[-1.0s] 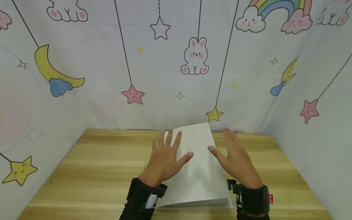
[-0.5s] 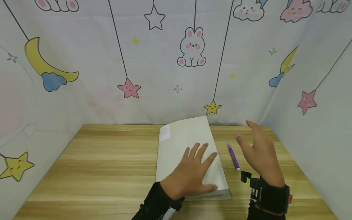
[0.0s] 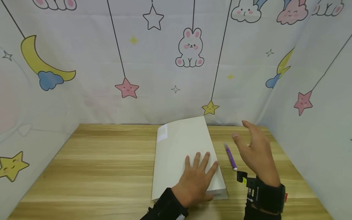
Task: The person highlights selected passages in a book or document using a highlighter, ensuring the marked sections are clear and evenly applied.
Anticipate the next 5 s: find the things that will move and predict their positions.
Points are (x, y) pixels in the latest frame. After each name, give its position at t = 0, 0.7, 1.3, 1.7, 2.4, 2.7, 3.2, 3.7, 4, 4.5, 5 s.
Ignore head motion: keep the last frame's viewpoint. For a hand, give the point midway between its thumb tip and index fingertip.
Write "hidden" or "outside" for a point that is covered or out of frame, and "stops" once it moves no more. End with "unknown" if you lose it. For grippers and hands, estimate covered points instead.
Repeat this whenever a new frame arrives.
white clip folder with printed pages: (188, 159) (186, 157) (180, 162) (172, 164) (164, 162) (158, 162) (153, 161) stops
left hand: (212, 177) (206, 153) (178, 149) (158, 141) (130, 137) (116, 137) (109, 143) (135, 150) (149, 152) (161, 155) unknown
right hand: (234, 126) (231, 126) (215, 131) (195, 147) (193, 154) stops

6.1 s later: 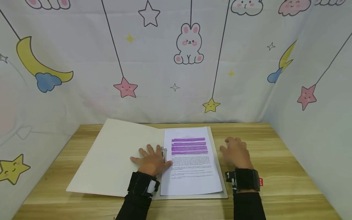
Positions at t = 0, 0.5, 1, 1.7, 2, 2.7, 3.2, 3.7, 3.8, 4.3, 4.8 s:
purple highlighter: hidden (233, 155) (232, 154) (196, 140) (196, 142) (212, 137) (215, 137) (219, 137) (220, 137) (221, 138) (321, 145)
clear highlighter cap: hidden (228, 144) (227, 144) (183, 130) (181, 135) (189, 143) hidden hidden hidden hidden hidden
left hand: (162, 153) (164, 150) (165, 145) (173, 133) (179, 136) (192, 144) (196, 148) (201, 147) (202, 147) (201, 148) (163, 131)
right hand: (219, 144) (233, 153) (229, 157) (197, 144) (197, 146) (194, 139) (193, 142) (198, 142) (199, 142) (199, 143) (287, 136)

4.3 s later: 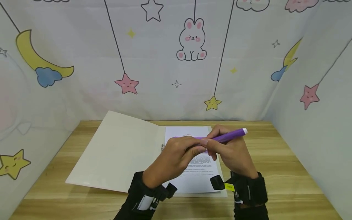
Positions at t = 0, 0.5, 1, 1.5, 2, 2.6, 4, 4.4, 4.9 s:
purple highlighter: (224, 137) (327, 146) (298, 137) (288, 135) (287, 134) (285, 134) (224, 130) (206, 136) (195, 145)
clear highlighter cap: hidden hidden hidden hidden (233, 194) hidden (199, 203) stops
left hand: (203, 147) (164, 129) (179, 137) (207, 163) (225, 193) (210, 200) (169, 155) (172, 157) (174, 158)
right hand: (201, 141) (292, 136) (271, 131) (262, 130) (260, 129) (258, 129) (208, 129) (192, 138) (183, 146)

